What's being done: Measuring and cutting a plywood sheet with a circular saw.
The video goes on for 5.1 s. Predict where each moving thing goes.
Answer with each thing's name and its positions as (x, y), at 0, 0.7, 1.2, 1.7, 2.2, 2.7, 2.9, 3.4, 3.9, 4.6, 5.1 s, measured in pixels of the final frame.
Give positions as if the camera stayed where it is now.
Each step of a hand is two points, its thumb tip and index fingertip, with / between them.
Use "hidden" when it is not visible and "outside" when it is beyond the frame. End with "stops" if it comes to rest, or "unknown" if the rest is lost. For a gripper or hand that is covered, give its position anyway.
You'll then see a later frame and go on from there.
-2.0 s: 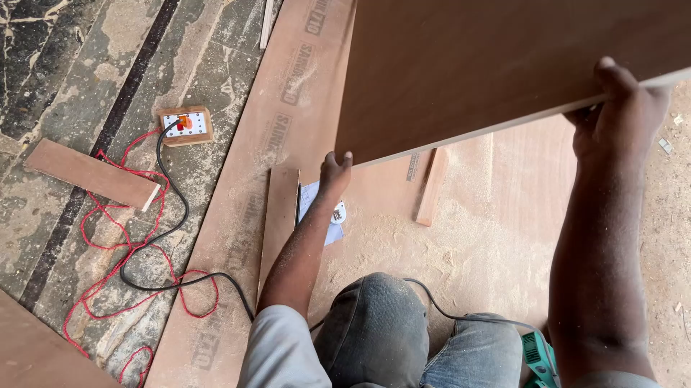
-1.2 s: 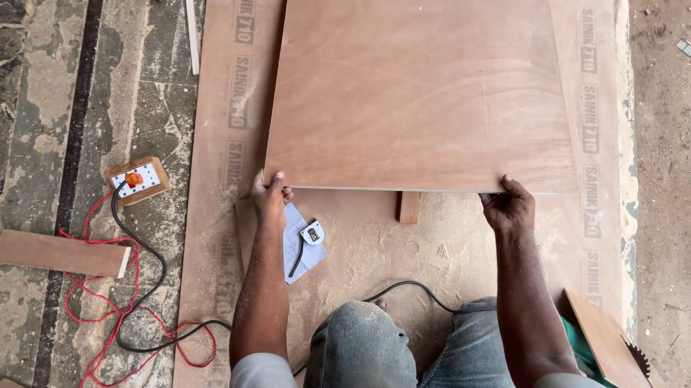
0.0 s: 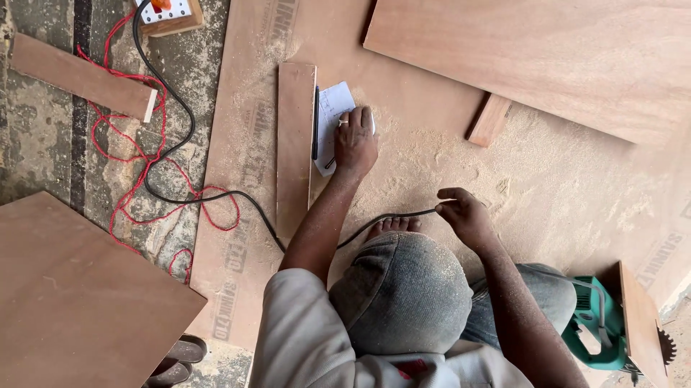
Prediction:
blue and white tape measure: (365, 122) (425, 218) (450, 204) (452, 184) (452, 184) (456, 178) (458, 176) (476, 209) (477, 196) (641, 176) (677, 154)
dark pen with blue tip: (315, 123) (315, 123) (315, 123) (329, 127) (418, 165) (501, 248) (500, 241) (494, 244) (514, 219) (685, 170) outside
left hand: (377, 141)/(365, 107) (427, 206)/(425, 201) (332, 160)/(317, 141) (335, 167)/(326, 148) (401, 194)/(394, 175) (436, 189)/(460, 171) (450, 180)/(463, 165) (459, 210)/(461, 186) (461, 193)/(464, 184) (365, 50)/(352, 54) (346, 25)/(341, 31)
right hand: (442, 205)/(443, 192) (409, 230)/(432, 193) (440, 218)/(454, 186) (447, 213)/(464, 182) (435, 218)/(441, 189) (488, 226)/(505, 211) (483, 230)/(493, 213) (465, 215)/(481, 207) (461, 201)/(477, 187) (625, 168)/(642, 178) (665, 147)/(684, 154)

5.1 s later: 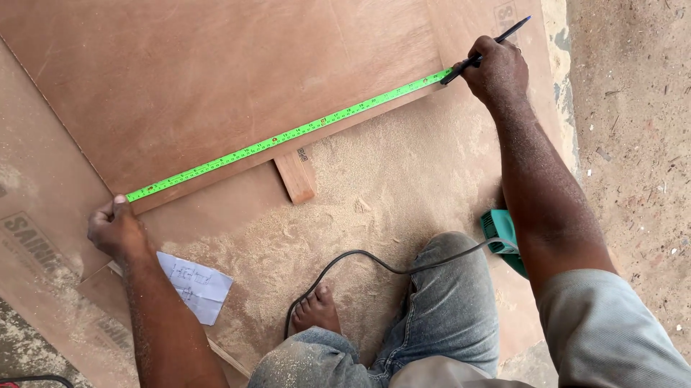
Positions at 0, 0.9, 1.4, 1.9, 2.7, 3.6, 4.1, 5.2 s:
blue and white tape measure: (466, 69) (447, 75) stops
dark pen with blue tip: (486, 51) (460, 50) (366, 131) (310, 141) (331, 171) (438, 275) (445, 275) (438, 264)
left hand: (120, 198)/(122, 204) (141, 196)/(138, 196) (142, 193)/(146, 194) (139, 187)/(148, 197) (142, 188)/(148, 193) (178, 244)/(149, 240) (285, 270)/(276, 280) (330, 304)/(320, 279)
right hand: (456, 68)/(475, 60) (439, 76)/(451, 56) (349, 125)/(345, 112) (282, 146)/(277, 141) (302, 173)/(302, 169) (423, 267)/(423, 247) (430, 266)/(431, 248) (422, 257)/(423, 237)

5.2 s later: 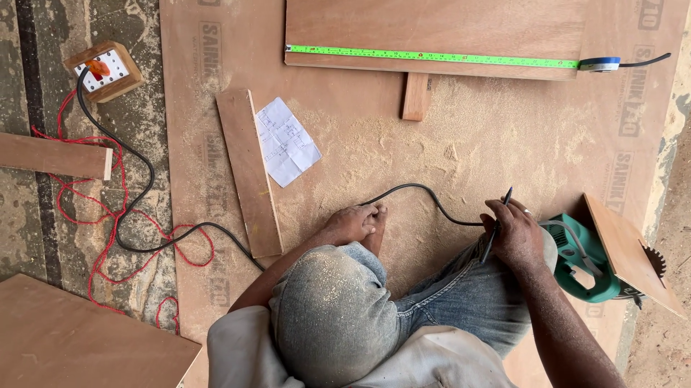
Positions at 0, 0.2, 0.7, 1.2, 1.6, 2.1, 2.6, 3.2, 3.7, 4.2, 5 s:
blue and white tape measure: (599, 65) (599, 65) (581, 65) (559, 84) (385, 220) (332, 257) (315, 248) (337, 211) (339, 213) (340, 214) (360, 223)
dark pen with blue tip: (497, 225) (515, 159) (572, 80) (551, 89) (387, 204) (417, 122) (373, 157) (426, 253) (427, 251) (429, 251) (410, 247)
left hand: (375, 231)/(373, 209) (371, 232)/(369, 208) (367, 236)/(367, 216) (375, 234)/(371, 220) (376, 186)/(380, 177) (343, 238)/(346, 241) (316, 219)/(326, 222) (336, 183)/(346, 186) (337, 186)/(343, 189) (337, 188)/(342, 192) (359, 195)/(368, 197)
right hand: (481, 218)/(489, 202) (495, 159)/(510, 139) (558, 65)/(565, 58) (551, 89)/(554, 86) (385, 203)/(381, 197) (404, 115)/(406, 120) (360, 154)/(369, 146) (416, 253)/(421, 245) (417, 249)/(420, 240) (418, 250)/(421, 240) (399, 247)/(402, 237)

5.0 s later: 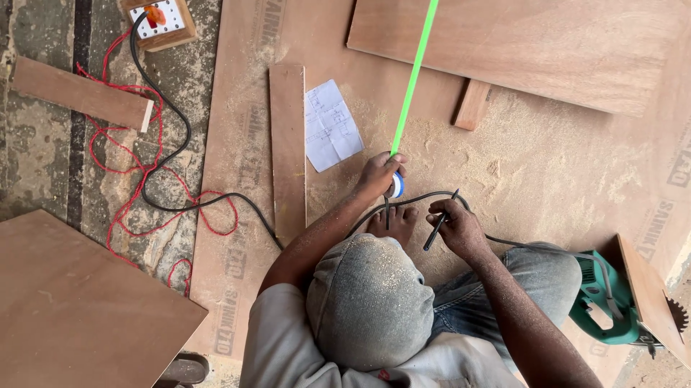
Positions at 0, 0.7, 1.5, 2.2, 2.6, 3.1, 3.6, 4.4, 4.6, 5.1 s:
blue and white tape measure: (395, 184) (422, 184) (494, 195) (499, 197) (497, 198) (493, 190) (486, 184) (491, 182) (488, 183) (484, 194)
dark pen with blue tip: (441, 220) (431, 188) (495, 194) (500, 196) (501, 198) (498, 190) (488, 185) (495, 181) (491, 184) (491, 194)
left hand: (398, 157)/(405, 161) (415, 172)/(424, 171) (352, 144)/(354, 143) (344, 149)/(336, 131) (333, 136)/(333, 124) (334, 145)/(343, 127) (335, 152)/(345, 129) (333, 160)/(340, 136) (331, 166)/(340, 144) (320, 155)/(320, 138)
right hand: (429, 218)/(433, 208) (415, 188)/(432, 173) (480, 198)/(483, 192) (491, 198)/(494, 194) (491, 199)/(493, 195) (490, 192)/(492, 186) (483, 195)/(487, 187) (482, 185)/(486, 175) (480, 184)/(483, 173) (477, 194)/(483, 187)

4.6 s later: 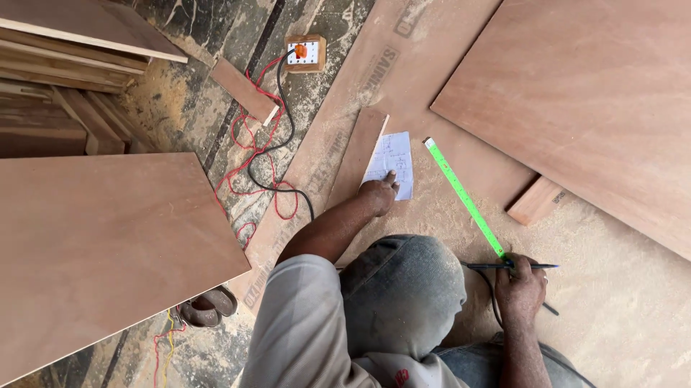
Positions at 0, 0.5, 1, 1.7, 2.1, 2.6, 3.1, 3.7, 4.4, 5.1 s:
blue and white tape measure: (510, 264) (502, 272) (517, 255) (500, 237) (458, 218) (505, 251) (507, 256) (502, 289) (511, 288) (511, 289)
dark pen with blue tip: (512, 266) (508, 274) (522, 259) (509, 237) (471, 220) (516, 254) (519, 260) (511, 296) (522, 294) (522, 296)
left hand: (382, 193)/(398, 180) (379, 177)/(385, 167) (381, 179)/(380, 163) (394, 173)/(391, 159) (390, 174)/(387, 163) (381, 181)/(394, 170) (392, 179)/(394, 163) (386, 194)/(383, 180) (378, 201)/(392, 186) (388, 197)/(386, 180)
right hand: (502, 262)/(508, 254) (495, 269)/(503, 265) (508, 252)/(515, 250) (490, 234)/(499, 236) (446, 219)/(455, 217) (494, 247)/(503, 253) (496, 254)/(505, 257) (490, 282)/(502, 281) (501, 281)/(511, 280) (500, 283)/(510, 280)

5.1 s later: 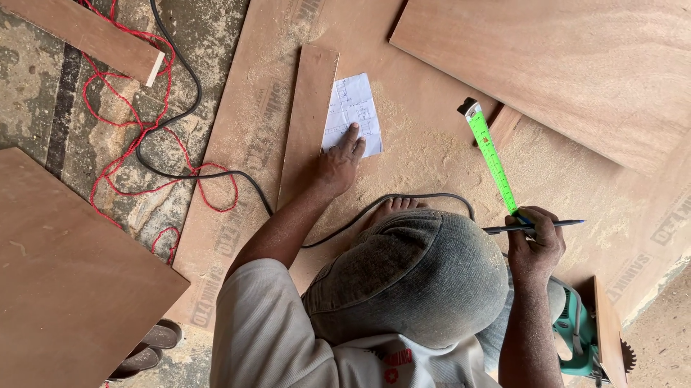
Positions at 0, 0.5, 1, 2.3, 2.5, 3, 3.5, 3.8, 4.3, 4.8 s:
blue and white tape measure: (521, 221) (555, 207) (537, 139) (551, 148) (551, 149) (554, 148) (582, 174) (631, 206) (627, 210) (544, 182)
dark pen with blue tip: (533, 225) (562, 211) (541, 138) (551, 146) (552, 147) (555, 146) (584, 172) (636, 204) (627, 209) (554, 166)
left hand: (362, 146)/(353, 124) (361, 152)/(362, 132) (372, 59)/(369, 55) (377, 53)/(372, 52) (376, 57)/(373, 51) (378, 74)/(382, 48) (373, 78)/(377, 58) (373, 75)/(374, 53) (373, 80)/(377, 51) (378, 92)/(373, 53)
right hand: (509, 217)/(520, 212) (540, 202)/(551, 204) (533, 137)/(536, 136) (540, 145)/(544, 142) (540, 146)/(545, 144) (543, 146)/(548, 142) (576, 173)/(576, 168) (627, 205)/(629, 198) (621, 212)/(618, 208) (547, 168)/(548, 171)

